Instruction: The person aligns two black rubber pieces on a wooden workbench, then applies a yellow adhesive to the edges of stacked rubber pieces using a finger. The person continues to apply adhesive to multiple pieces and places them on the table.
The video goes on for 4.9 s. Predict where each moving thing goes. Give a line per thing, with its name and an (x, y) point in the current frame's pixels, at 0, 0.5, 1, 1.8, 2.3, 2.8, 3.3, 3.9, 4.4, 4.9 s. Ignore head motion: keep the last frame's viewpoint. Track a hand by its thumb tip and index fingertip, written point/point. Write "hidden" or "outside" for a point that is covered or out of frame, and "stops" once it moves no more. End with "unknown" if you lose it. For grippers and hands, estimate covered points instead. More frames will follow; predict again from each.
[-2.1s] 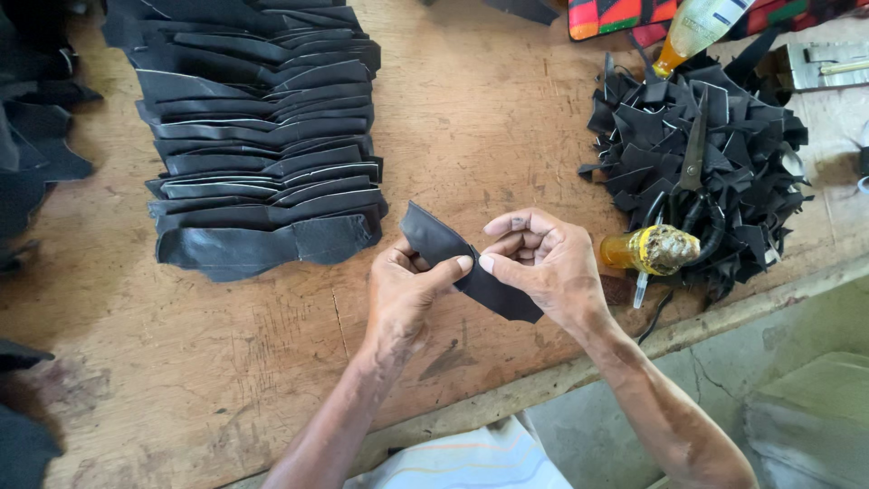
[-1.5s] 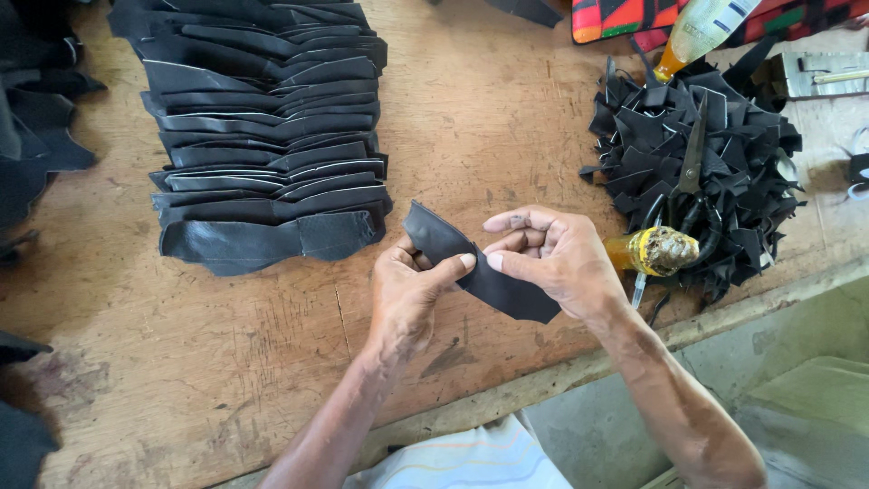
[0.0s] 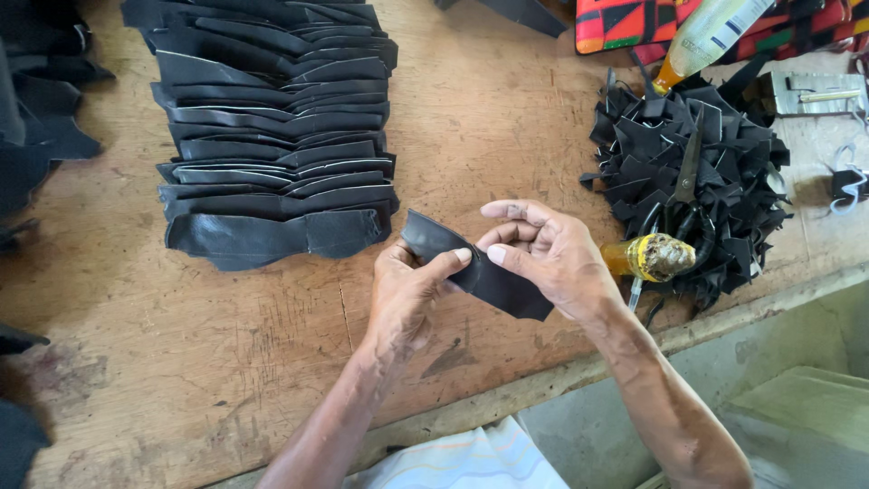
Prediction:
left hand: (463, 253)/(453, 240) (469, 261)/(456, 238) (471, 265)/(457, 244) (472, 265)/(459, 239) (466, 259)/(461, 250) (469, 261)/(461, 249) (470, 259)/(463, 247) (463, 253)/(461, 247) (474, 270)/(469, 255) (468, 265)/(466, 256)
right hand: (496, 253)/(489, 212) (493, 259)/(493, 214) (492, 259)/(493, 212) (487, 260)/(491, 224) (491, 255)/(493, 224) (488, 259)/(488, 233) (491, 251)/(488, 229) (513, 241)/(497, 239) (496, 269)/(493, 270) (495, 266)/(487, 266)

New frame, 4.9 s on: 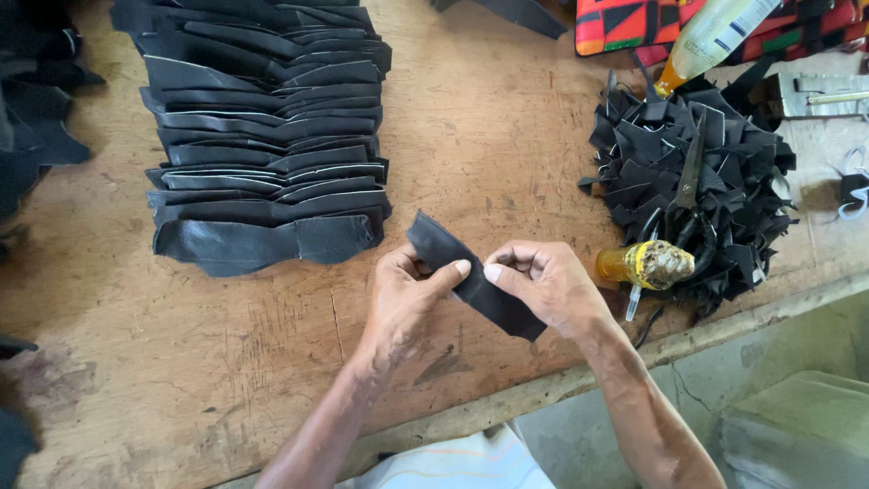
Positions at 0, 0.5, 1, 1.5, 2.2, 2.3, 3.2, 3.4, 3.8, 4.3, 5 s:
black rubber piece: (475, 280) (470, 285) (471, 286) (474, 278) (473, 276) (471, 275) (467, 279) (468, 277) (460, 287) (340, 311) (297, 252)
left hand: (465, 269)/(463, 260) (468, 276)/(467, 269) (473, 277)/(471, 271) (459, 257)/(468, 261) (460, 259)/(464, 253) (454, 261)/(458, 257) (462, 291)/(464, 260) (462, 295)/(459, 253) (477, 302)/(475, 288) (300, 300)/(266, 265) (323, 288)/(252, 219)
right hand: (492, 270)/(485, 270) (481, 270)/(477, 273) (484, 262)/(483, 266) (498, 261)/(488, 264) (496, 252)/(476, 270) (518, 235)/(484, 263) (479, 294)/(485, 263) (480, 299)/(486, 268) (479, 312)/(490, 275) (429, 307)/(424, 293) (339, 155)/(354, 107)

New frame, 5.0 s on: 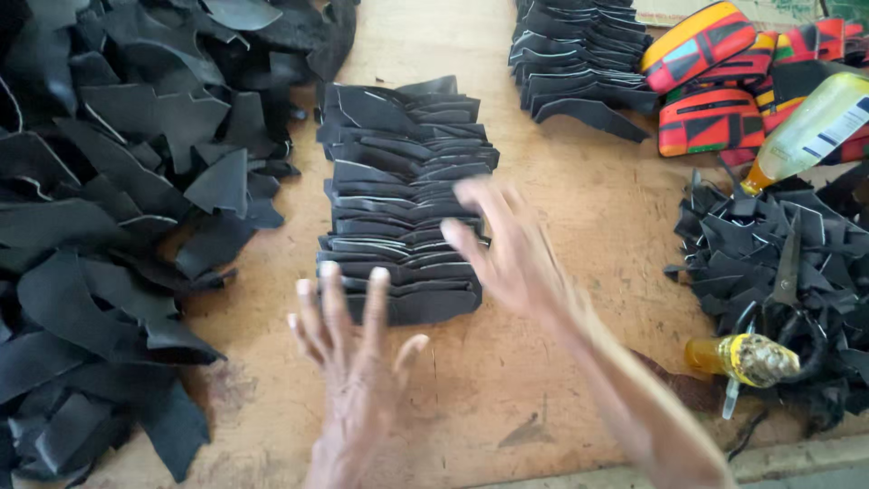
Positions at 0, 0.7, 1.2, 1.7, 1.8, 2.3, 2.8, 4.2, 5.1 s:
row of stacked black rubber pieces: (405, 201) (393, 253) (387, 313) stops
small jar of yellow adhesive: (710, 355) (710, 355) (710, 355) (688, 350) (693, 343) (612, 392) (607, 448) (621, 407) (627, 395)
yellow glue-crusted jar lid: (760, 360) (760, 360) (736, 356) (719, 353) (726, 350) (633, 390) (628, 451) (675, 331) (695, 322)
left hand: (420, 341)/(378, 277) (438, 357)/(387, 289) (445, 439)/(431, 411) (609, 427)/(613, 360) (617, 426)/(625, 357) (627, 418)/(600, 357) outside/(615, 431) (609, 434)/(625, 381) (526, 459)/(548, 408)
right hand: (451, 232)/(465, 196) (368, 185)/(378, 145) (699, 299)/(710, 262) (705, 372)/(731, 328) (713, 367)/(740, 325) (607, 401)/(637, 362) (604, 455)/(634, 445) (652, 323)/(689, 301) (752, 318)/(778, 297)

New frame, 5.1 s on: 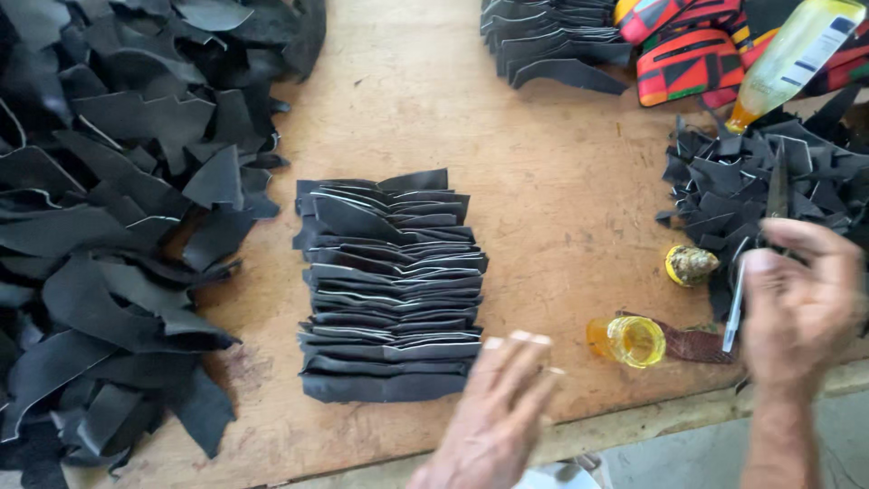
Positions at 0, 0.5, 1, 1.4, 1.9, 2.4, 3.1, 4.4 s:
row of stacked black rubber pieces: (391, 285) (373, 294) (348, 250) stops
small bundle of black rubber pieces: hidden hidden hidden hidden (331, 373) (342, 423) (514, 361) (578, 314)
small jar of yellow adhesive: (626, 340) (626, 340) (626, 340) (626, 340) (626, 340) (626, 340) (614, 342) (673, 283)
left hand: (539, 417)/(554, 365) (470, 355)/(454, 300) (405, 400)/(329, 361) (371, 410)/(281, 381) (362, 408)/(263, 363) (386, 437)/(316, 400) (500, 353)/(449, 297) (490, 292)/(471, 267)
right hand: (742, 252)/(767, 229) (389, 214)/(387, 178) (423, 238)/(435, 181) (410, 393)/(387, 318) (409, 395)/(375, 329) (399, 467)/(378, 362) (578, 364)/(636, 289) (628, 352)/(645, 297)

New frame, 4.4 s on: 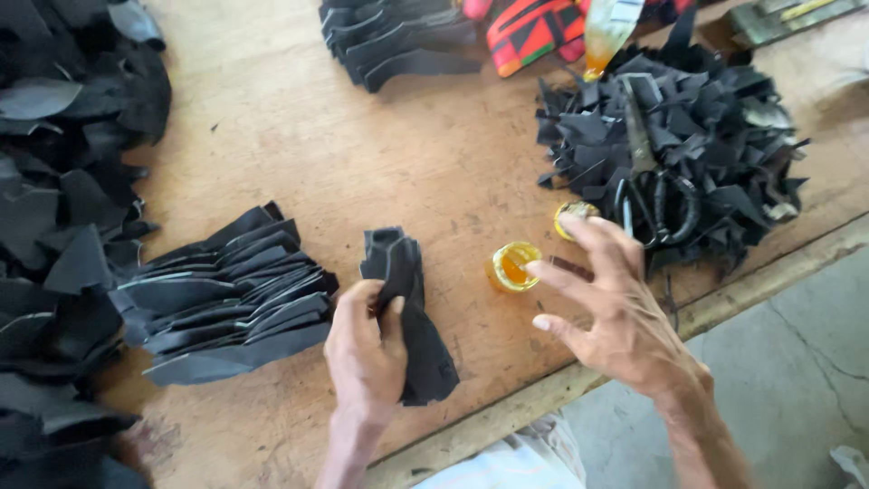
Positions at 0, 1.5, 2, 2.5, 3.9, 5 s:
black rubber piece: hidden (444, 313) (447, 320) (444, 341) (446, 362) (438, 346)
left hand: (398, 300)/(369, 281) (442, 320)/(425, 257) (448, 318)/(434, 263) (451, 325)/(447, 268) (455, 341)/(461, 275) (447, 330)/(451, 263)
right hand: (542, 323)/(540, 267) (528, 318)/(513, 254) (529, 332)/(513, 271) (537, 338)/(543, 267) (492, 352)/(486, 259) (492, 355)/(468, 326)

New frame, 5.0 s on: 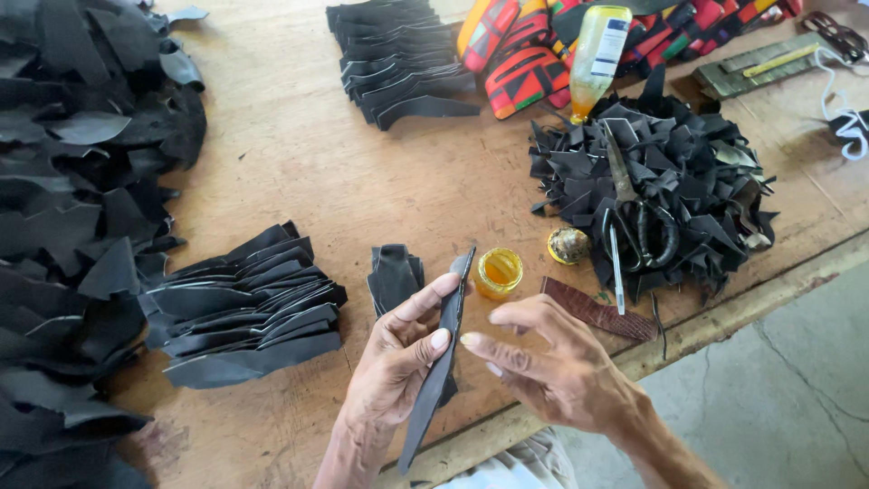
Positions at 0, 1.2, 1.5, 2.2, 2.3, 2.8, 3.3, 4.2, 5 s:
black rubber piece: (440, 356) (442, 363) (450, 366) (453, 358) (450, 351) (435, 323) (434, 312) (420, 296) (413, 285)
left hand: (448, 340)/(453, 280) (449, 341)/(451, 282) (456, 348)/(456, 287) (453, 346)/(454, 278) (449, 343)/(448, 271) (431, 334)/(429, 281) (426, 347)/(422, 266) (417, 331)/(410, 268) (411, 334)/(406, 274)
right hand: (490, 366)/(468, 334) (486, 348)/(469, 313) (492, 327)/(472, 294) (474, 348)/(468, 285) (471, 360)/(463, 300) (470, 395)/(458, 329) (461, 385)/(448, 316) (468, 352)/(444, 320) (526, 326)/(511, 279)

